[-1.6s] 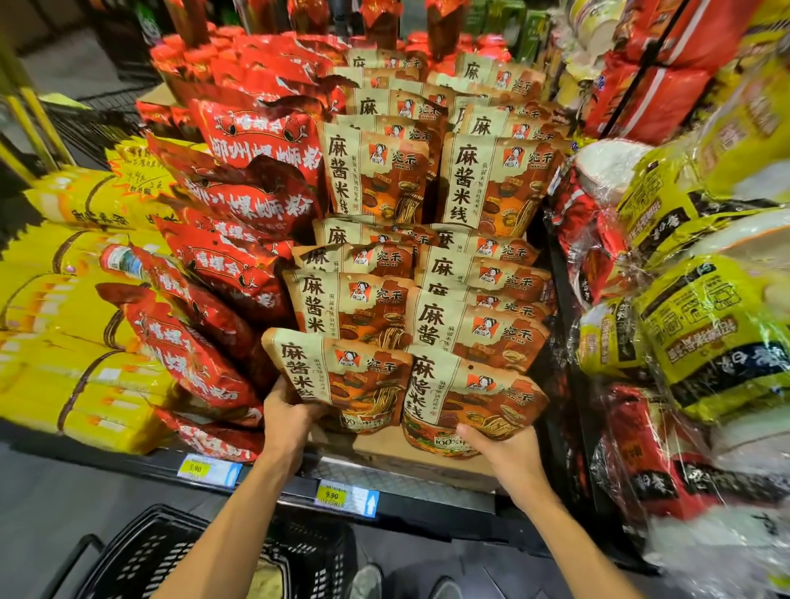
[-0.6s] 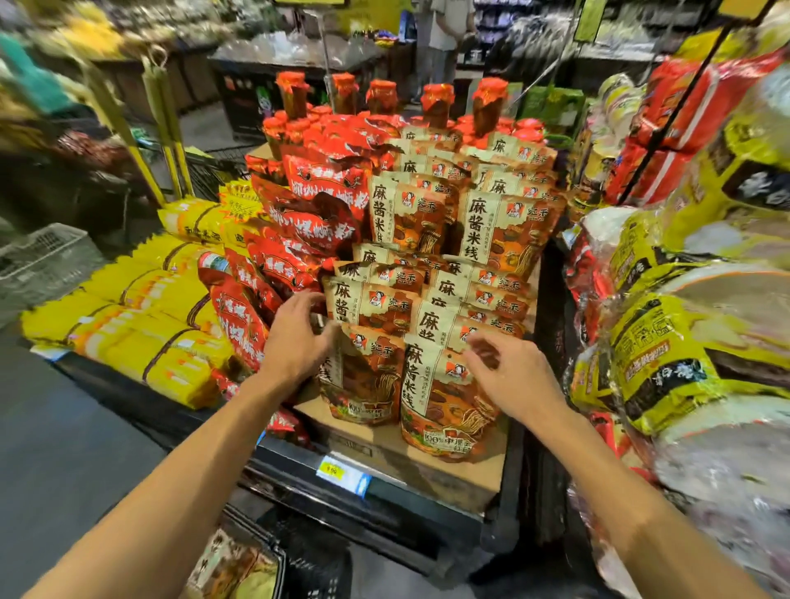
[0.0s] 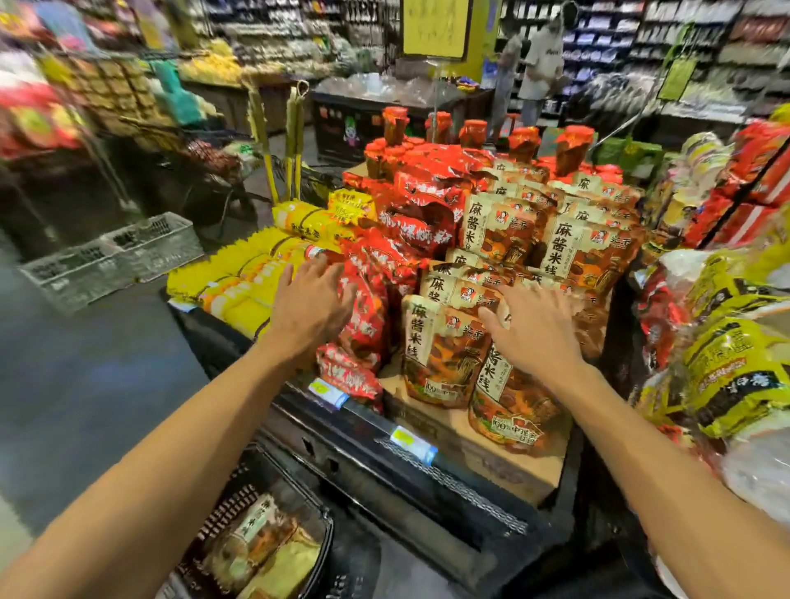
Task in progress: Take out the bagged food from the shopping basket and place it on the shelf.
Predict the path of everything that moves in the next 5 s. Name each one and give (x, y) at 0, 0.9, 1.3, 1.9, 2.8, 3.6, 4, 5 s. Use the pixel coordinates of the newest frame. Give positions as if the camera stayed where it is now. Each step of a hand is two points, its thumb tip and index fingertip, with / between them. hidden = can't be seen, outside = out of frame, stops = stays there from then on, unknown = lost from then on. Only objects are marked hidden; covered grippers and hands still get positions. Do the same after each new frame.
orange and cream rice noodle pouch: (244, 543) (244, 543) (244, 543) (244, 543) (252, 550) (239, 544) (210, 491) (302, 310)
orange and cream rice noodle pouch: (284, 568) (284, 568) (284, 568) (284, 568) (280, 588) (271, 575) (263, 541) (455, 410)
left hand: (353, 282)/(340, 263) (35, 497)/(13, 471) (72, 462)/(57, 441) (166, 501)/(173, 475) (242, 557)/(239, 525) (231, 552)/(240, 541) (207, 500)/(214, 485) (288, 332)/(292, 308)
right hand: (481, 305)/(500, 286) (193, 457)/(226, 422) (207, 450)/(238, 426) (236, 546)/(267, 528) (272, 577)/(312, 577) (263, 568)/(275, 555) (254, 529)/(262, 516) (441, 394)/(463, 364)

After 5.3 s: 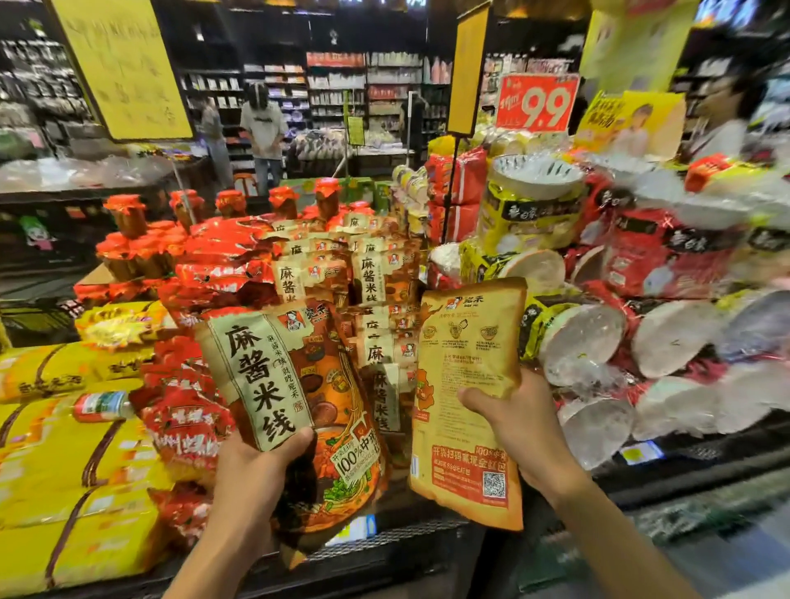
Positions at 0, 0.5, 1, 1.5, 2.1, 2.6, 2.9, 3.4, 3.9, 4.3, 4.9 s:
orange and cream rice noodle pouch: (300, 417) (306, 342) (277, 335) (304, 293) (378, 232) (387, 241) (393, 247) (395, 276) (400, 282) stops
orange and cream rice noodle pouch: (469, 401) (463, 305) (469, 295) (499, 315) (505, 290) (484, 274) (489, 276) (488, 277) (489, 282) (486, 286) (481, 283)
left hand: (316, 429)/(300, 413) (315, 349)/(300, 336) (291, 358)/(281, 345) (307, 299)/(299, 290) (380, 237)/(378, 243) (385, 247)/(383, 243) (389, 249)/(387, 242) (389, 279)/(387, 277) (391, 286)/(389, 282) (392, 292)/(388, 289) (392, 261)/(389, 249)
right hand: (461, 391)/(464, 366) (458, 299)/(468, 284) (463, 293)/(470, 281) (492, 314)/(501, 299) (496, 291)/(505, 275) (477, 276)/(485, 263) (483, 274)/(493, 263) (483, 276)/(493, 268) (482, 283)/(489, 273) (479, 286)/(485, 277) (474, 284)/(483, 273)

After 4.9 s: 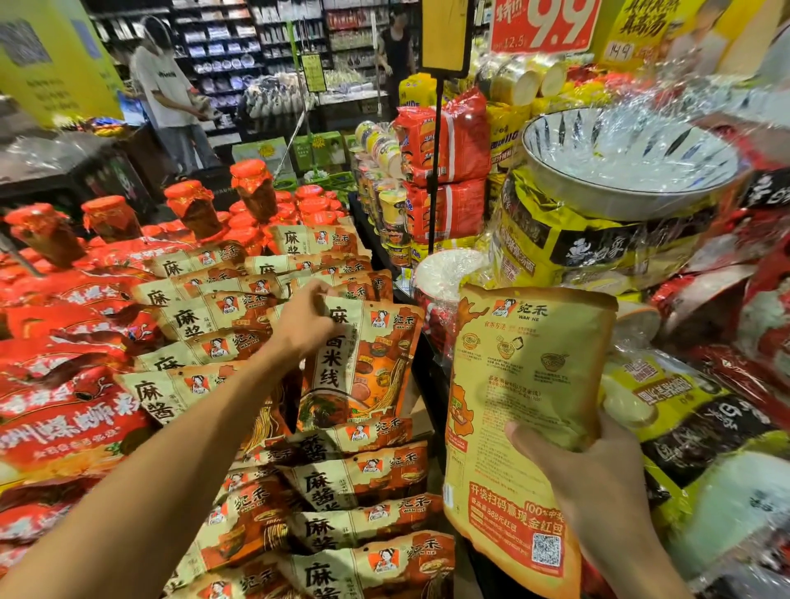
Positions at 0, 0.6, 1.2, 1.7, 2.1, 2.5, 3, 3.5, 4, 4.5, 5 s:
orange and cream rice noodle pouch: (358, 362) (342, 373) (348, 376) (341, 369) stops
orange and cream rice noodle pouch: (521, 432) (529, 443) (519, 443) (531, 437) (532, 432) (517, 426) (520, 425) (521, 430) (512, 429) (487, 360) (316, 338)
left hand: (343, 327)/(336, 304) (348, 361)/(330, 352) (364, 364)/(356, 318) (319, 298)/(319, 295) (335, 315)/(330, 312) (336, 298)/(327, 300) (365, 305)/(348, 317) (339, 314)/(332, 309) (353, 326)/(335, 270) (420, 305)/(406, 319) (388, 378)/(377, 353)
right hand: (505, 427)/(523, 405) (511, 433)/(532, 412) (499, 434)/(525, 413) (512, 437)/(535, 415) (507, 439)/(537, 417) (499, 431)/(530, 411) (493, 435)/(527, 412) (497, 439)/(528, 417) (495, 431)/(515, 408) (462, 363)/(474, 334) (361, 438)/(339, 346)

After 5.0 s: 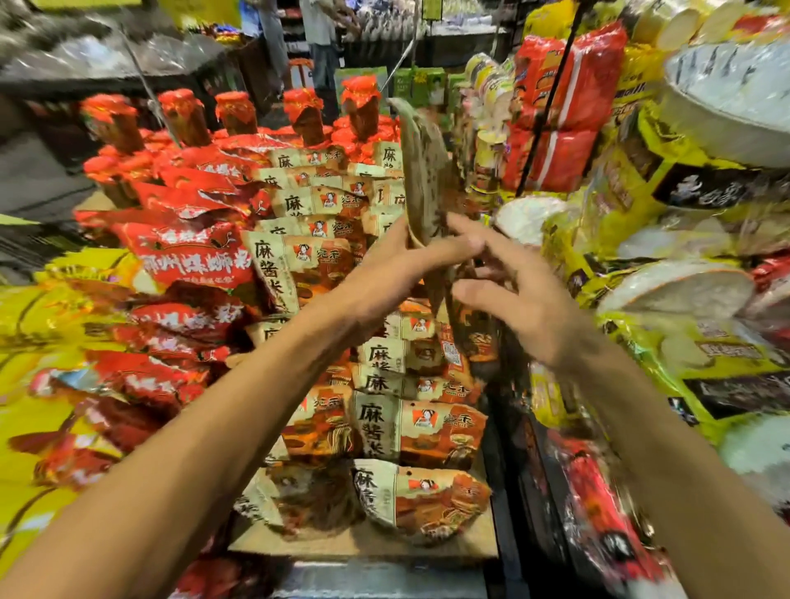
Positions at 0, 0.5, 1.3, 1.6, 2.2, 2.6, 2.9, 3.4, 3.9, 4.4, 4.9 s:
orange and cream rice noodle pouch: (296, 497) (296, 497) (296, 497) (296, 497) (265, 507) (273, 510) (273, 499) (264, 502) (277, 501) (288, 494) (288, 494)
orange and cream rice noodle pouch: (420, 498) (420, 498) (424, 505) (402, 486) (386, 497) (382, 497) (382, 505) stops
orange and cream rice noodle pouch: (427, 204) (419, 231) (620, 355) (559, 423) (490, 479) (487, 481) (471, 481) (469, 476) (475, 476) (467, 464) (467, 464)
left hand: (480, 248)/(469, 235) (416, 253)/(451, 251) (422, 506)/(427, 460) (369, 453)/(381, 453) (385, 498)/(367, 447) (341, 525)/(336, 448) (311, 501)/(307, 471) (346, 524)/(327, 470) (330, 494)/(306, 448) (279, 475)/(272, 446) (235, 445)/(216, 385)
right hand: (447, 288)/(441, 218) (462, 330)/(505, 247) (584, 445)/(607, 414) (544, 480)/(569, 447) (487, 511)/(498, 480) (480, 521)/(483, 488) (467, 520)/(468, 491) (458, 523)/(475, 488) (479, 506)/(508, 472) (465, 477)/(494, 419) (425, 410)/(439, 358)

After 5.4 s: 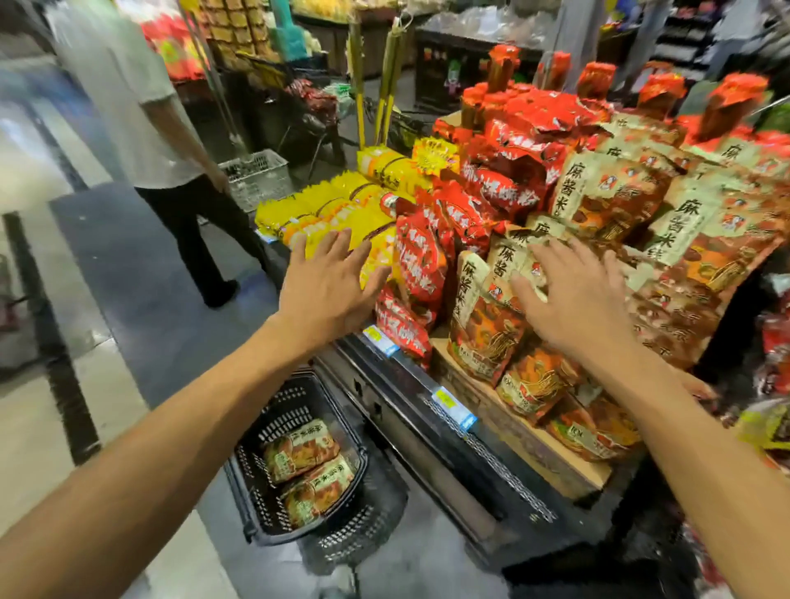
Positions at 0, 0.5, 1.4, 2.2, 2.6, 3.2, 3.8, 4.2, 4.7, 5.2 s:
orange and cream rice noodle pouch: (300, 450) (300, 450) (300, 450) (300, 450) (300, 456) (300, 466) (285, 444) (271, 379) (263, 272) (295, 193)
orange and cream rice noodle pouch: (318, 490) (318, 490) (318, 490) (318, 490) (319, 502) (319, 519) (311, 495) (324, 417) (338, 290) (369, 236)
left hand: (386, 267)/(365, 245) (131, 361)/(125, 331) (189, 384)/(185, 362) (282, 430)/(285, 415) unknown
right hand: (514, 272)/(535, 244) (268, 344)/(304, 311) (280, 406)/(311, 393) (302, 463)/(326, 455) unknown

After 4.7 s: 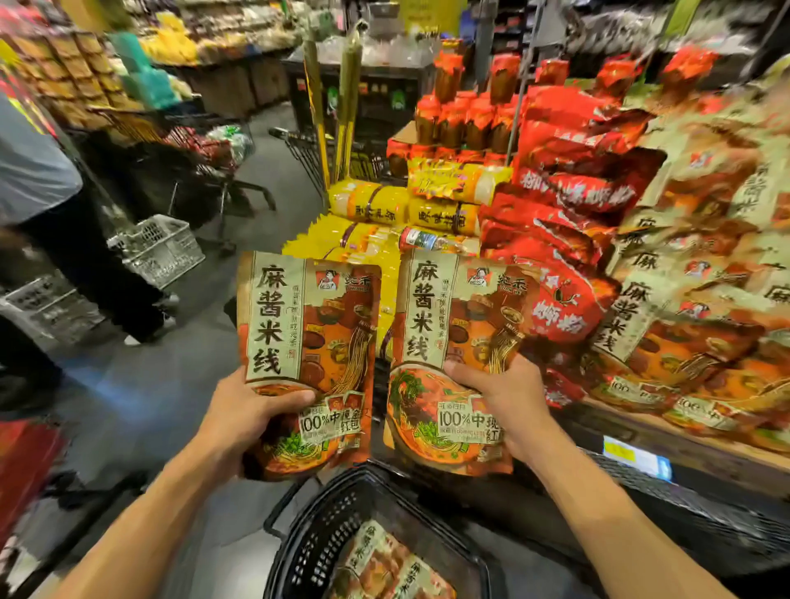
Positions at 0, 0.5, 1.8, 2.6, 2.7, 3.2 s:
orange and cream rice noodle pouch: (306, 364) (410, 211) outside outside outside (781, 175)
orange and cream rice noodle pouch: (457, 358) (704, 264) outside outside outside outside
left hand: (315, 403)/(298, 374) (420, 294)/(397, 242) outside (785, 250)/(775, 224) (788, 242)/outside (777, 243)/(747, 222)
right hand: (444, 373)/(457, 354) (677, 274)/(682, 254) outside outside outside outside

